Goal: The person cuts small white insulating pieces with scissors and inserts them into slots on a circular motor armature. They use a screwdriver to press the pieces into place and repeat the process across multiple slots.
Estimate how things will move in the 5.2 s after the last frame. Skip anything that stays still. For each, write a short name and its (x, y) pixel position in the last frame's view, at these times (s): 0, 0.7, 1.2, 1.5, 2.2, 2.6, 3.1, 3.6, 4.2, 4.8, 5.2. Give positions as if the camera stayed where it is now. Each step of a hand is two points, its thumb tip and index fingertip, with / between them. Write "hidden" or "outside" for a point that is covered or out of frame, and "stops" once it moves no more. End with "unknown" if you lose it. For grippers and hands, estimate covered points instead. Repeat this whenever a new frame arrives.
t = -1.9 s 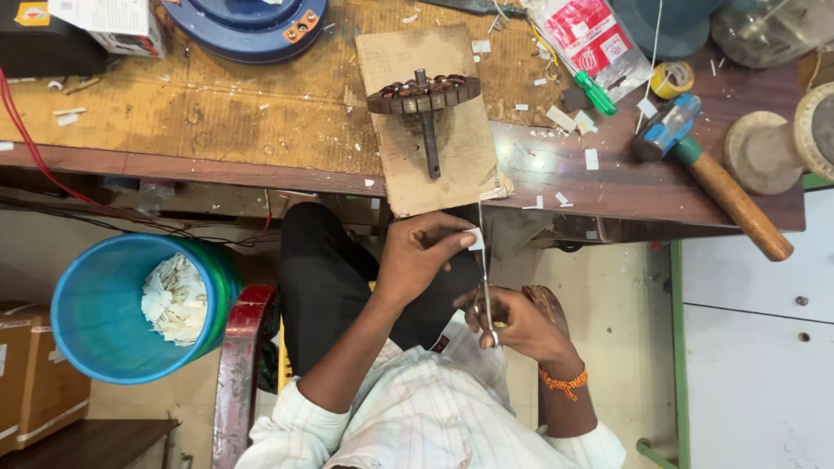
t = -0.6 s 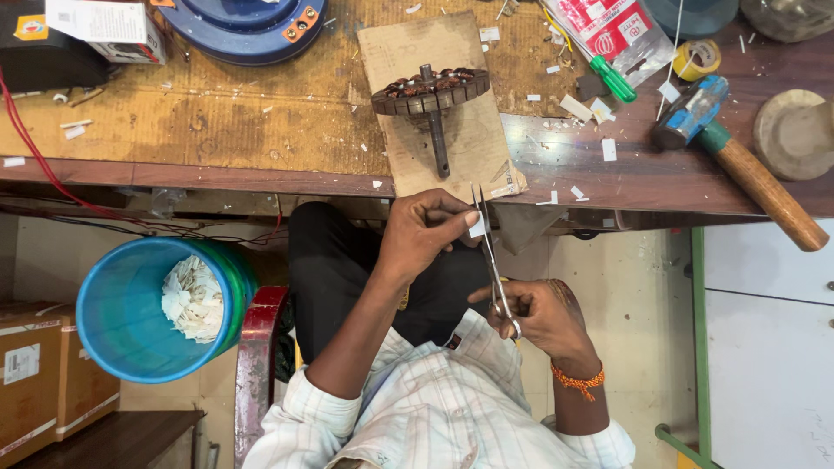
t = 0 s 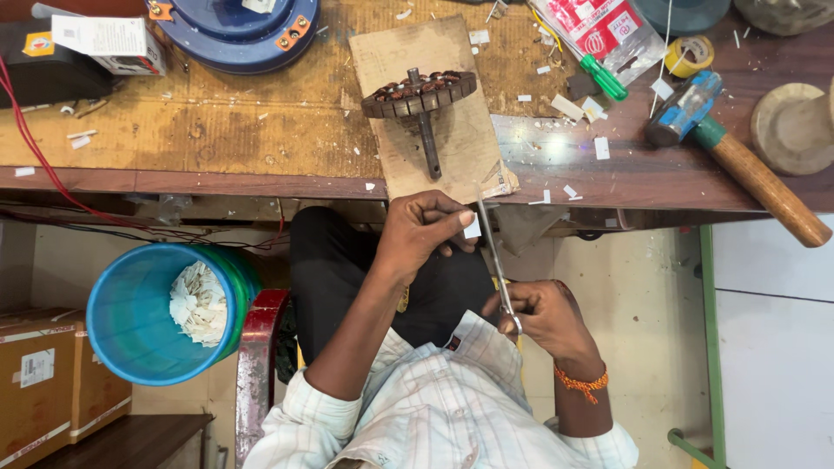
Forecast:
steel scissors: (499, 271) (551, 226) (533, 226) (530, 229) (509, 223) (475, 243) (475, 240) stops
small white insulating piece: (472, 227) (470, 256) (472, 252) (472, 237) (471, 200) (453, 197) (449, 194) (447, 191) (448, 196) stops
left hand: (467, 215)/(467, 217) (465, 263)/(469, 243) (472, 254)/(473, 243) (474, 255)/(469, 248) (462, 199)/(465, 189) (447, 188)/(448, 183) (442, 186)/(442, 184) (439, 181)/(441, 181) (441, 185)/(443, 182) stops
right hand: (494, 327)/(489, 310) (491, 257)/(496, 236) (483, 260)/(489, 242) (479, 254)/(490, 235) (485, 285)/(480, 262) (464, 316)/(445, 274) (466, 309)/(455, 283) (478, 311)/(459, 288) (472, 309)/(454, 284) (476, 310)/(462, 284) (479, 313)/(467, 289)

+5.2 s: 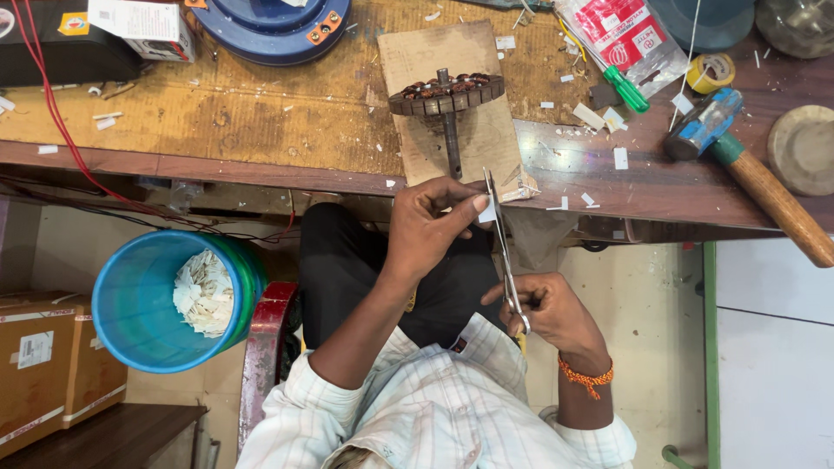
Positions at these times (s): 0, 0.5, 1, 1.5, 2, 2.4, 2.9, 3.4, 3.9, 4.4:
steel scissors: (504, 254) (506, 250) (615, 201) (517, 258) (497, 256) (505, 251) (611, 186) (545, 151) (551, 154) (551, 154)
small white insulating piece: (487, 210) (487, 208) (482, 183) (498, 210) (488, 214) (483, 212) (464, 226) (460, 246) (455, 234) (551, 243)
left hand: (480, 201)/(480, 200) (480, 197)/(481, 198) (471, 193)/(471, 187) (483, 206)/(488, 197) (480, 212)/(480, 207) (474, 208)/(480, 202) (454, 221)/(461, 219) (449, 243)/(452, 237) (445, 235)/(442, 233) (546, 241)/(546, 233)
right hand: (502, 328)/(490, 303) (504, 321)/(494, 302) (556, 260)/(539, 236) (490, 334)/(487, 284) (478, 335)/(471, 289) (488, 316)/(486, 297) (588, 232)/(608, 183) (567, 169)/(568, 140) (468, 239)/(466, 228) (554, 251)/(559, 243)

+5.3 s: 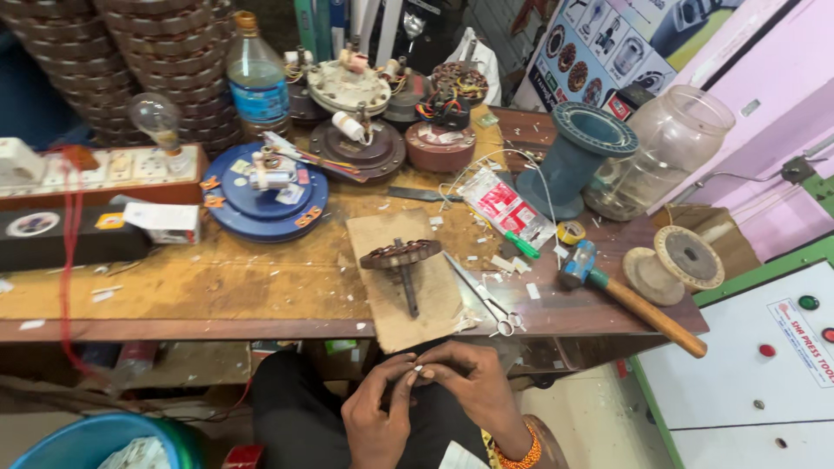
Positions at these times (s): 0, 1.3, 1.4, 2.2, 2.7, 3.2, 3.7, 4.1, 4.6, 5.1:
small white insulating piece: (418, 369) (457, 354) (459, 354) (441, 356) (440, 363) (430, 357) (429, 361) (433, 366) (426, 395) (431, 391)
left hand: (409, 372)/(408, 365) (454, 357)/(452, 344) (456, 359)/(452, 348) (438, 359)/(435, 353) (437, 368)/(433, 367) (424, 361)/(422, 356) (422, 361)/(418, 353) (427, 385)/(427, 356) (419, 401)/(419, 380) (430, 389)/(420, 383)
right hand: (429, 368)/(424, 360) (464, 359)/(464, 350) (461, 359)/(465, 348) (446, 357)/(450, 349) (445, 364)/(452, 357) (437, 357)/(432, 351) (429, 364)/(433, 353) (440, 362)/(440, 364) (433, 390)/(433, 390) (436, 385)/(437, 389)

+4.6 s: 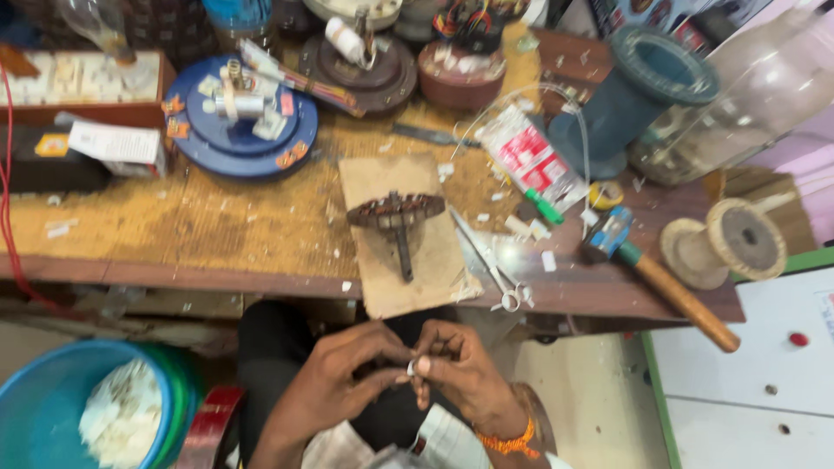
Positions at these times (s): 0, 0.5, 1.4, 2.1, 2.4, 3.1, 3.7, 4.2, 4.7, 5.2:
circular motor armature with shaft: (396, 212) (396, 212) (397, 204) (402, 220) (398, 213) (404, 216) (403, 223) (409, 230) (415, 227) (410, 254)
small white insulating piece: (412, 367) (419, 361) (547, 150) (421, 234) (422, 239) (424, 221) (425, 225) (423, 233) (425, 231) (421, 258)
left hand: (402, 376)/(404, 354) (417, 363)/(407, 355) (415, 211)/(397, 136) (411, 233)/(412, 202) (411, 225)/(412, 194) (417, 228)/(416, 198) (416, 233)/(418, 210) (417, 244)/(416, 221) (421, 243)/(417, 219) (412, 271)/(422, 239)
right hand: (421, 361)/(422, 360) (427, 353)/(428, 356) (547, 146)/(558, 136) (427, 234)/(431, 228) (435, 237)/(434, 230) (438, 221)/(435, 213) (436, 229)/(436, 216) (434, 237)/(430, 228) (437, 238)/(427, 231) (427, 258)/(444, 223)

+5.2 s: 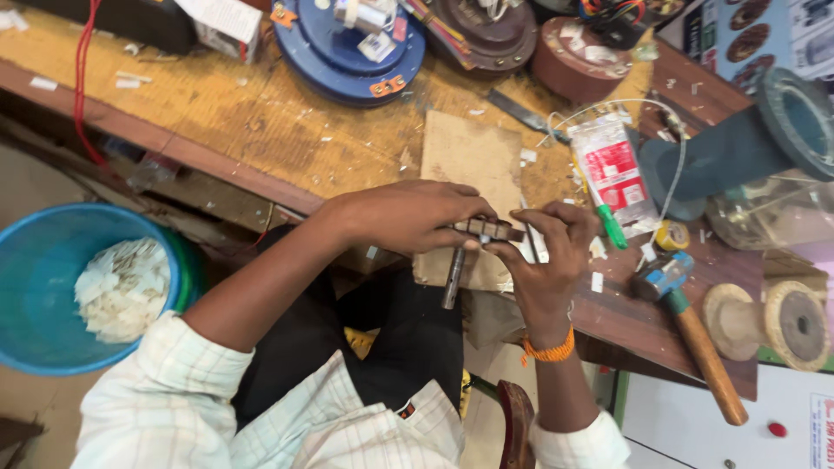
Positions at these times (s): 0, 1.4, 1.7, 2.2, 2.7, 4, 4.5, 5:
circular motor armature with shaft: (474, 231) (465, 257) (463, 250) (475, 196) (481, 192) stops
small white insulating piece: (485, 238) (475, 264) hidden hidden hidden hidden hidden hidden
small white insulating piece: (597, 281) (597, 281) (597, 281) (597, 281) (611, 307) hidden hidden hidden
clear plastic packet with red label: (612, 176) (612, 176) (612, 176) (612, 176) (612, 176) (606, 161) (608, 144) (653, 157)
left hand: (474, 249)/(490, 220) (474, 287)/(457, 247) (448, 273)/(453, 241) (471, 218)/(488, 184) (400, 201)/(418, 185) (382, 328)/(380, 350) (393, 339)/(389, 362) (382, 338)/(380, 361)
right hand: (488, 240)/(523, 212) (487, 281)/(486, 250) (522, 276)/(546, 247) (595, 302)/(602, 286) (569, 347)/(607, 307) (614, 197)/(641, 164) (625, 150)/(632, 113) (684, 150)/(713, 120)

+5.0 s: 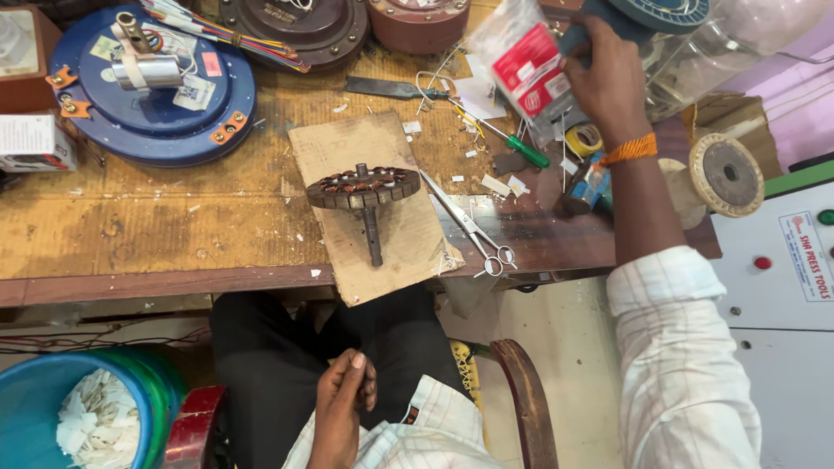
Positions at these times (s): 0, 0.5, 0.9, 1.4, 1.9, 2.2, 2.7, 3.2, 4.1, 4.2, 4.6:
steel scissors: (469, 227) (469, 227) (469, 227) (469, 227) (469, 227) (469, 227) (469, 227) (484, 251) (459, 334) stops
small white insulating piece: (412, 126) (412, 126) (412, 126) (462, 129) (520, 131) (485, 254) (419, 342) (395, 322) (445, 299) stops
clear plastic packet with red label: (530, 70) (518, 100) stops
left hand: (360, 355)/(368, 377) (330, 354)/(343, 373) (247, 316)/(259, 331) (256, 184)/(243, 178) (262, 248)/(247, 229) (439, 303)/(428, 273) (429, 343)/(426, 336) (410, 321)/(409, 315) (439, 292)/(436, 286) stops
right hand: (554, 52)/(566, 11) (518, 319)/(514, 323) (466, 170)/(463, 161) (423, 134)/(423, 124) (532, 146)/(538, 126) (498, 253)/(497, 242) (471, 304)/(475, 299) (502, 297)/(515, 258) (463, 419)/(436, 370) stops

